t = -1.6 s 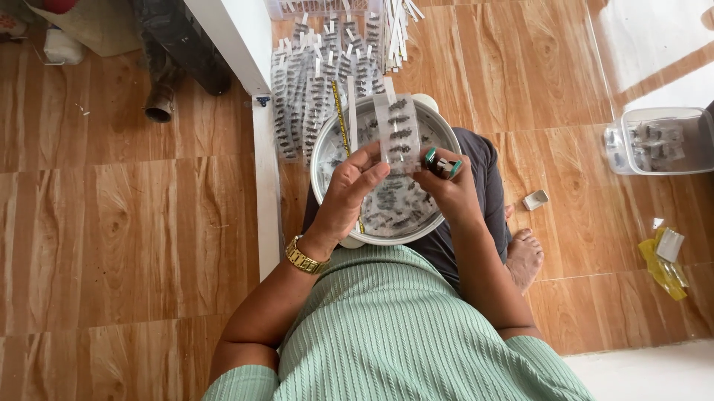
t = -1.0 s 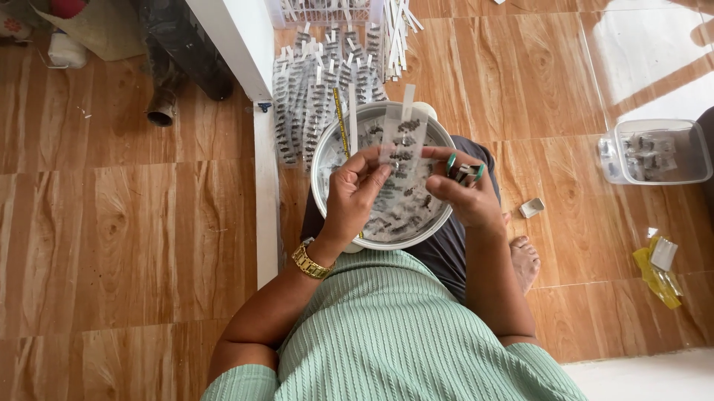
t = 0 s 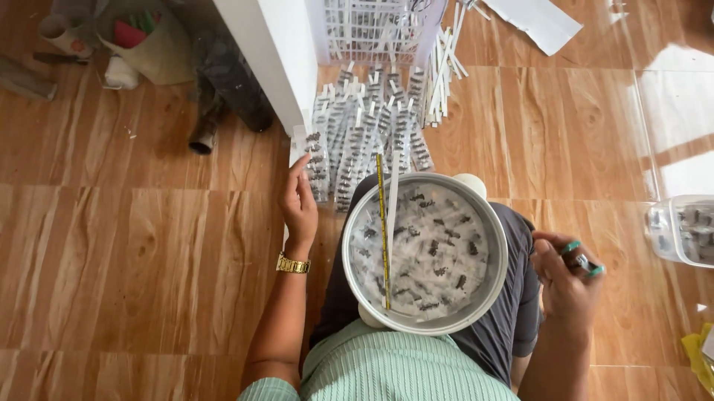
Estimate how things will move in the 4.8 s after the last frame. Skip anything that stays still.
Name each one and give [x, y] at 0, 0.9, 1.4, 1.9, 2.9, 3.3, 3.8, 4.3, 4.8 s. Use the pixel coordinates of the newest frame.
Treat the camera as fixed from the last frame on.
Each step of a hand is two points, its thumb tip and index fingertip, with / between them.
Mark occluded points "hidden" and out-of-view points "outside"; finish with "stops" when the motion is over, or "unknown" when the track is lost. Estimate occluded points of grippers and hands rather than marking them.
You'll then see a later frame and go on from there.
small green stapler: [581, 261] [579, 232] [542, 229] [519, 242] [417, 221] [438, 223] [531, 235] [457, 245] [444, 253]
strip of stapled clear sachets: [312, 162] [337, 146] [331, 149] stops
long white paper strip: [394, 206] [394, 206] [394, 206] [394, 206] [402, 202] [426, 198] [488, 224] [427, 211] [419, 200]
left hand: [303, 175]/[307, 157] [381, 163]/[365, 126] [378, 139]/[383, 129] [374, 182]/[383, 173] [398, 248]/[392, 209] [407, 258]/[386, 218] [444, 284]/[453, 285] [412, 268]/[422, 266] [409, 269]/[421, 264]
right hand: [543, 243]/[539, 238] [543, 217]/[538, 214] [515, 224]/[520, 221] [503, 240]/[505, 234] [396, 235]/[401, 234] [413, 232]/[419, 233] [494, 225]/[497, 235] [451, 264]/[459, 253] [430, 277]/[437, 261]

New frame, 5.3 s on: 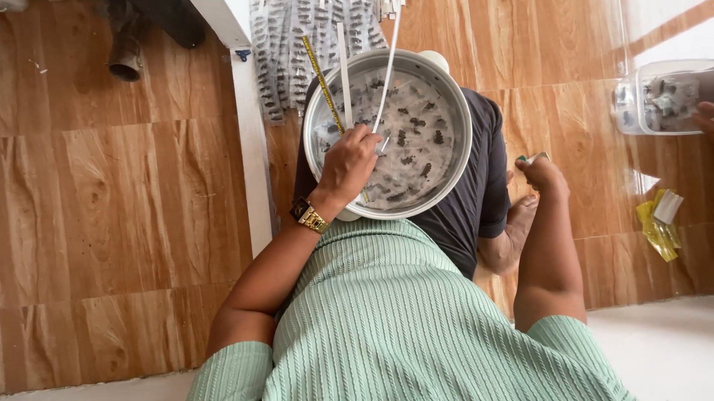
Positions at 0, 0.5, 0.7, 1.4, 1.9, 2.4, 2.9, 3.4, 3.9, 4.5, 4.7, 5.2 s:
small green stapler: [532, 159] [536, 154] [538, 152] [545, 143] [439, 192] [443, 157] [446, 144] [452, 125] [449, 131] stops
long white paper strip: [390, 67] [413, 67] [415, 66] [399, 64] [410, 86] [401, 71] [404, 70] [417, 72] [419, 65] [421, 64] [422, 64] [418, 85]
small clear sachet with dark contents: [379, 146] hidden hidden hidden [378, 160] [402, 162] [400, 157] [404, 154] [405, 154] [405, 156] stops
left hand: [372, 156]/[380, 142] [386, 152]/[393, 141] [385, 150]/[386, 149] [398, 137]/[397, 146] [393, 138]/[394, 158] [401, 145]/[419, 149] [399, 156]/[425, 130] [403, 151]/[402, 146] [404, 154]/[400, 152] [402, 156]/[400, 155] [401, 154]/[398, 154] [398, 151]/[393, 153]
right hand: [517, 164]/[542, 160] [522, 177]/[539, 176] [517, 182]/[530, 187] [535, 147]/[546, 149] [422, 176]/[414, 157] [405, 169]/[418, 174] [403, 159]/[408, 158] [411, 138]/[417, 137] [410, 137]/[414, 140] [408, 138]/[415, 143] [407, 138]/[414, 141] [450, 133]/[437, 147]

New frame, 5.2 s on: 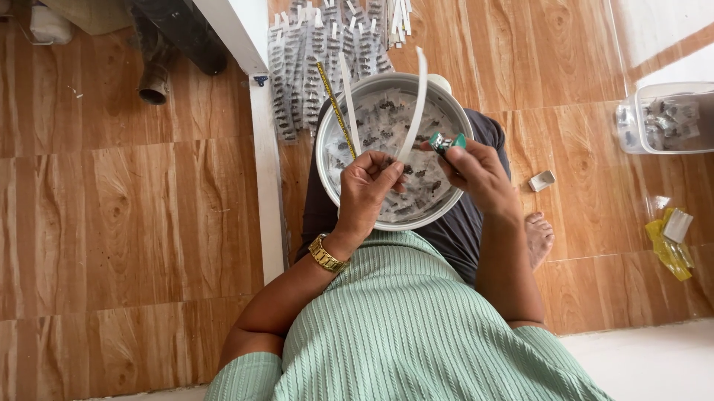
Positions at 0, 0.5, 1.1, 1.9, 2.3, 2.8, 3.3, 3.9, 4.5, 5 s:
small green stapler: [446, 144] [424, 165] [430, 153] [430, 155] [421, 165] [420, 171] [418, 171] [416, 175] [406, 185] [390, 202]
long white paper strip: [421, 106] [417, 98] [408, 99] [394, 111] [406, 101] [432, 84] [432, 84] [422, 88] [387, 115] [333, 85]
small clear sachet with dark contents: [404, 168] [403, 167] [402, 168] [396, 165] [396, 167] [394, 167] [392, 167] [393, 167] [391, 170] [361, 171]
left hand: [402, 163]/[398, 165] [399, 164]/[398, 166] [398, 164]/[395, 165] [391, 161]/[388, 163] [397, 163]/[396, 165] [405, 173]/[402, 171] [402, 173]/[401, 172] [409, 186]/[404, 158] [398, 169]/[396, 170] [356, 150]/[349, 127]
right hand: [450, 147]/[439, 161] [422, 177]/[410, 157] [429, 165]/[421, 155] [433, 163]/[422, 166] [416, 178]/[406, 158] [412, 191]/[416, 163] [407, 185]/[414, 165] [410, 191]/[415, 172] [403, 197]/[402, 177] [395, 218]/[401, 202]

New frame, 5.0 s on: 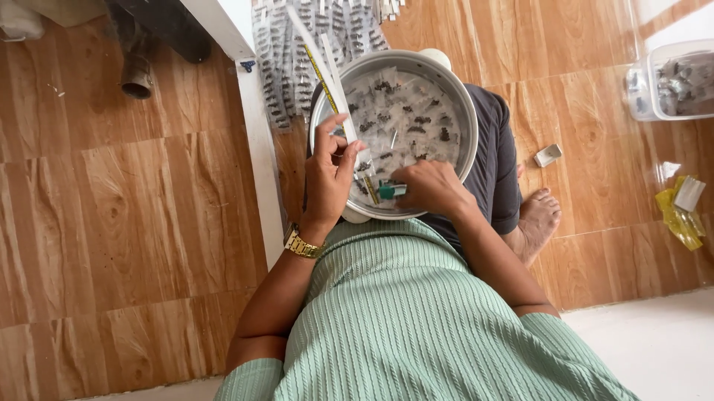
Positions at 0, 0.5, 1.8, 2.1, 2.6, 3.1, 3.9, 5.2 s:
small green stapler: [392, 190] [404, 97] [447, 109] [443, 123] [464, 130] [437, 129] [432, 126] [446, 116]
long white paper strip: [324, 72] [342, 80] [349, 84] [360, 78] [363, 75] [378, 60] [398, 69] [405, 86]
small clear sachet with dark contents: hidden hidden hidden [408, 147] [405, 157] [391, 145] stops
left hand: [353, 142]/[344, 117] [366, 152]/[380, 144] [374, 138]/[373, 142] [380, 134]/[381, 139] [366, 127]/[394, 124] [395, 151]/[395, 101] [403, 150]/[400, 146] [399, 144]/[391, 144]
right hand: [398, 207]/[403, 190] [427, 102]/[414, 83] [413, 123]/[415, 110] [398, 151]/[412, 125] [424, 158]/[434, 149] [396, 148]/[410, 150] [403, 146]/[415, 141] [448, 129]/[444, 133]

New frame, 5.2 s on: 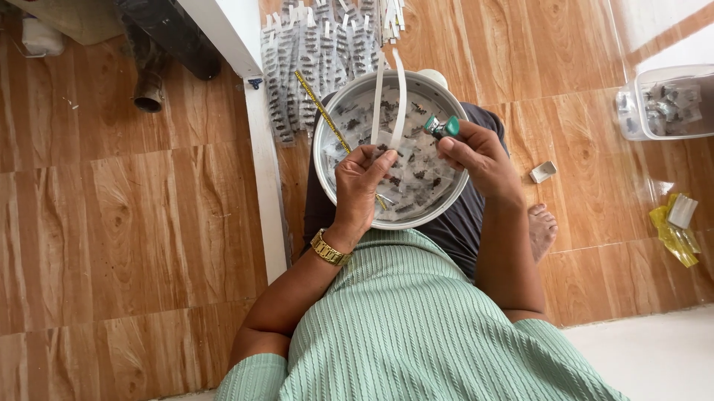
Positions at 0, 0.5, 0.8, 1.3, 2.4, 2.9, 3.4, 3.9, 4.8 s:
small green stapler: [442, 128] [420, 150] [447, 132] [441, 141] [424, 154] [417, 160] [417, 163] [417, 164] [537, 131]
long white paper strip: [403, 100] [408, 97] [402, 105] [419, 108] [409, 106] [424, 83] [420, 87] [430, 82] [401, 103]
small clear sachet with dark contents: [389, 153] [393, 153] [395, 154] [397, 158] [393, 156] [396, 163] [397, 165] [397, 165] [394, 156]
left hand: [397, 153]/[390, 153] [402, 155]/[393, 158] [397, 157]/[390, 158] [407, 167]/[398, 166] [404, 161]/[395, 164] [408, 171]/[398, 170] [407, 172]/[396, 172] [406, 173]/[396, 173] [395, 162]/[390, 165]
right hand: [444, 140]/[440, 144] [421, 159]/[410, 149] [424, 157]/[424, 141] [414, 161]/[423, 162] [421, 164]/[408, 155] [412, 180]/[413, 162] [408, 183]/[412, 161] [408, 184]/[412, 163] [528, 137]/[557, 147]

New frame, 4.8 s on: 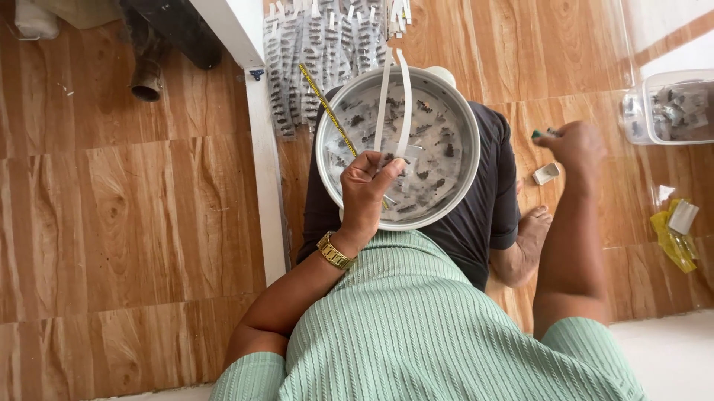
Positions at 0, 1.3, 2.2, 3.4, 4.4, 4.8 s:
small green stapler: [542, 135] [436, 147] [426, 160] [420, 172] [405, 147] [412, 160]
long white paper strip: [408, 102] [417, 86] [430, 82] [415, 91] [360, 99] [362, 96]
small clear sachet with dark contents: [399, 157] [404, 159] [406, 161] [403, 170] [361, 154] [358, 165]
left hand: [400, 164]/[395, 166] [413, 165]/[403, 163] [418, 170]/[407, 169] [420, 183]/[414, 162] [359, 149]/[356, 137] [352, 156]/[367, 158]
right hand: [533, 140]/[563, 151] [447, 165]/[433, 149] [437, 168]/[429, 154] [430, 177]/[420, 159] [409, 165]/[404, 143] [409, 180]/[414, 162]

